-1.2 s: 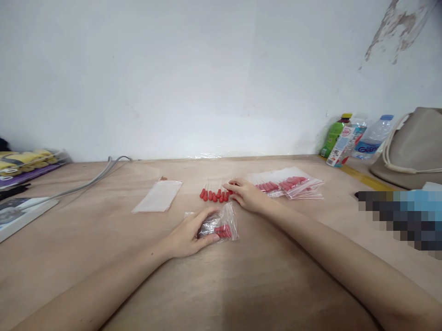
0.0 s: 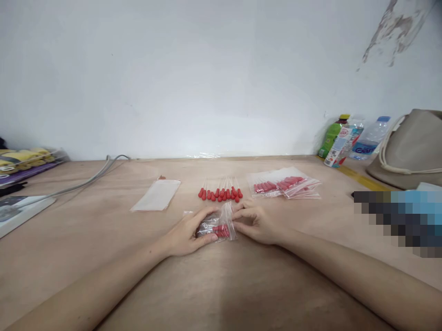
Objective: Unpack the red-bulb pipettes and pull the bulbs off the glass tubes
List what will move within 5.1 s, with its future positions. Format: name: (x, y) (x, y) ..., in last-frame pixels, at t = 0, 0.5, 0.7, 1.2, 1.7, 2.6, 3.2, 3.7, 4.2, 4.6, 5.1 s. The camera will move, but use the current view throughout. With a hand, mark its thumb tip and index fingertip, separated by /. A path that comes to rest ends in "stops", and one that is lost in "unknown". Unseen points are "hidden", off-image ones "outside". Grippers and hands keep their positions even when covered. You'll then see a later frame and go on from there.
clear zip bag: (214, 224) (214, 225) (215, 224) (213, 219) (210, 224) (210, 224) (214, 227) (204, 240) (160, 192) (158, 196) (158, 196)
clear zip bag: (299, 186) (299, 186) (299, 186) (299, 186) (299, 186) (299, 186) (299, 186) (295, 185) (290, 185) (248, 192) (218, 235)
bunch of red-bulb pipettes: (221, 231) (222, 228) (227, 223) (259, 167) (206, 188) (209, 194) (209, 194) hidden hidden hidden hidden
bunch of red-bulb pipettes: hidden hidden hidden hidden hidden hidden hidden hidden hidden (259, 174) (223, 218)
bunch of red-bulb pipettes: hidden hidden hidden hidden hidden hidden hidden hidden hidden (263, 196) (226, 239)
left hand: (216, 236)/(220, 210) (217, 235)/(222, 211) (217, 237)/(222, 211) (201, 210)/(210, 202) (202, 205)/(196, 186) (197, 198)/(195, 191) (214, 236)/(222, 218) (206, 230)/(198, 227) (158, 185)/(151, 180) (172, 181)/(165, 173) (218, 239)/(228, 210)
right hand: (234, 224)/(231, 225) (226, 235)/(226, 229) (232, 225)/(229, 223) (259, 161)/(260, 161) (206, 179)/(201, 177) (246, 215)/(244, 217) (236, 246)/(226, 229) (273, 193)/(272, 185) (295, 176)/(292, 180) (269, 170)/(270, 177) (231, 222)/(230, 216)

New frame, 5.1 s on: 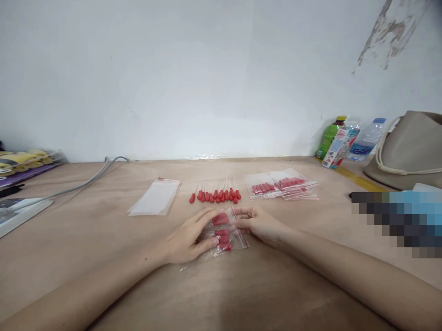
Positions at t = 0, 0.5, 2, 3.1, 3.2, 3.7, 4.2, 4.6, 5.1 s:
bunch of red-bulb pipettes: (220, 220) hidden (217, 223) (216, 228) (216, 228) (232, 229) (250, 199) (244, 169) (195, 196)
left hand: (216, 241)/(226, 211) (227, 219)/(235, 221) (218, 240)/(223, 214) (217, 256)/(220, 212) (217, 256)/(221, 212) (216, 254)/(220, 214) (214, 250)/(219, 214) (203, 199)/(202, 192) (199, 202)/(189, 186)
right hand: (229, 223)/(228, 217) (228, 223)/(229, 209) (231, 229)/(228, 230) (224, 242)/(222, 229) (224, 238)/(222, 228) (235, 242)/(227, 232) (250, 203)/(247, 197) (240, 172)/(245, 165) (200, 193)/(193, 191)

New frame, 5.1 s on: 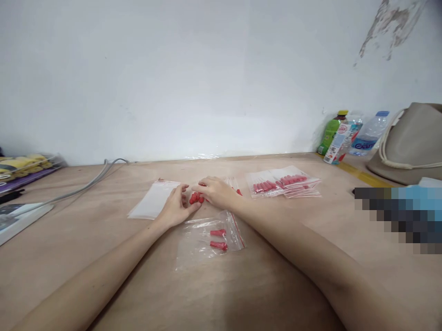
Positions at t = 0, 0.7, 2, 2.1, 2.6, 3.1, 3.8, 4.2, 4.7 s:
bunch of red-bulb pipettes: (218, 240) (218, 240) (224, 232) (228, 226) (236, 219) (254, 161) (217, 194) stops
left hand: (200, 203)/(189, 187) (211, 227)/(216, 211) (212, 250)/(223, 219) (212, 251)/(223, 219) (213, 251)/(223, 221) (213, 254)/(225, 223) (213, 254)/(225, 222) (213, 255)/(225, 223) (209, 223)/(208, 218)
right hand: (200, 194)/(194, 192) (240, 221)/(235, 221) (231, 239)/(229, 230) (233, 233)/(230, 224) (237, 229)/(235, 220) (253, 165)/(253, 160) (213, 198)/(211, 193) (237, 238)/(230, 226) (240, 247)/(232, 236)

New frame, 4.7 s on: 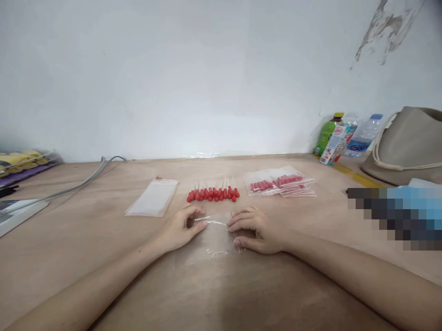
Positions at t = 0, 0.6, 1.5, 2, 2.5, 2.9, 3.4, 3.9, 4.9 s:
clear zip bag: (211, 236) (179, 188) (152, 198) stops
clear zip bag: (261, 182) (261, 182) (259, 180) (230, 188) (210, 244) (208, 249) (205, 250) (206, 250) (204, 253)
left hand: (206, 221)/(205, 216) (172, 186)/(172, 180) (195, 213)/(198, 211) (192, 208)/(194, 197) (216, 247)/(225, 221) (219, 227)/(230, 218) (226, 230)/(229, 230) (226, 231)/(225, 232) (224, 231)/(220, 234)
right hand: (236, 244)/(229, 233) (268, 191)/(261, 191) (263, 187)/(259, 187) (252, 179)/(250, 183) (225, 224)/(224, 225) (232, 233)/(231, 212) (225, 241)/(232, 216) (226, 231)/(229, 219) (234, 231)/(235, 240)

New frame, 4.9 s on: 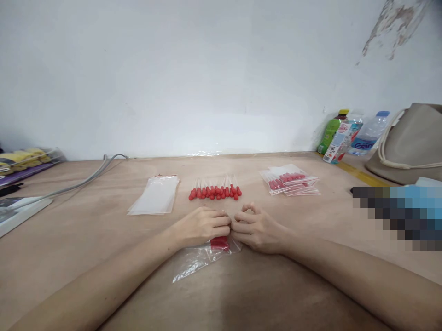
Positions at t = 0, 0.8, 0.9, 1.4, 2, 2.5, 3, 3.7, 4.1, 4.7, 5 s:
clear zip bag: (207, 251) (211, 236) (211, 235) (211, 235) (211, 232) stops
red-bulb pipette: hidden hidden hidden (219, 220) (226, 217) (261, 166) (224, 186) (224, 188) (224, 188) (224, 188) hidden
bunch of red-bulb pipettes: hidden hidden hidden hidden hidden (220, 231) (218, 231) (218, 231) (219, 228) (225, 220) (235, 206)
left hand: (226, 229)/(222, 232) (212, 242)/(218, 215) (212, 245)/(219, 215) (214, 248)/(219, 216) (213, 247)/(218, 216) (214, 245)/(218, 216) (214, 247)/(218, 217) (214, 244)/(219, 216) (214, 237)/(220, 216) (214, 243)/(219, 215) (215, 242)/(220, 213)
right hand: (236, 229)/(237, 238) (224, 227)/(221, 221) (224, 230)/(224, 208) (221, 238)/(228, 222) (223, 225)/(221, 219) (264, 164)/(262, 159) (226, 188)/(217, 184) (229, 229)/(225, 230) (225, 248)/(221, 231) (223, 229)/(221, 226) (237, 202)/(237, 199)

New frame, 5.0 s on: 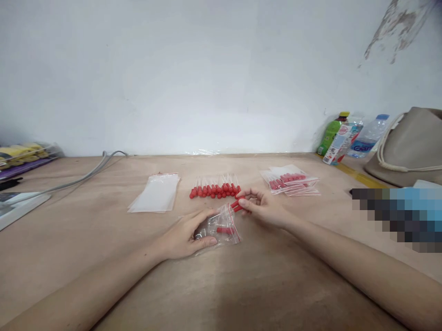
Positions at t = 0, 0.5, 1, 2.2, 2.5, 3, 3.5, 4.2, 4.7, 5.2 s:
clear zip bag: (214, 229) (215, 228) (215, 228) (213, 229) (214, 229) (216, 232) (216, 234) (208, 240) (163, 189) (163, 190)
clear zip bag: (294, 180) (294, 180) (294, 180) (294, 180) (294, 180) (294, 180) (294, 180) (288, 180) (284, 180) hidden
bunch of red-bulb pipettes: (237, 205) (253, 180) (243, 190) (242, 190) (242, 190) (242, 190) (242, 190) (242, 190) (242, 190) hidden
red-bulb pipette: (224, 231) (224, 231) (224, 231) (236, 208) (258, 174) (242, 183) (240, 187) (240, 187) (240, 187) hidden
left hand: (215, 240)/(221, 211) (215, 241)/(221, 213) (216, 241)/(221, 213) (214, 240)/(218, 209) (214, 239)/(219, 206) (216, 244)/(229, 220) (215, 244)/(226, 218) (205, 223)/(200, 221) (156, 187)/(154, 177) (175, 183)/(169, 173)
right hand: (239, 201)/(238, 198) (252, 181)/(249, 179) (241, 197)/(239, 182) (239, 206)/(236, 207) (261, 171)/(262, 171) (238, 186)/(238, 183) (236, 247)/(225, 230) (273, 181)/(274, 173) (283, 175)/(287, 178) unknown

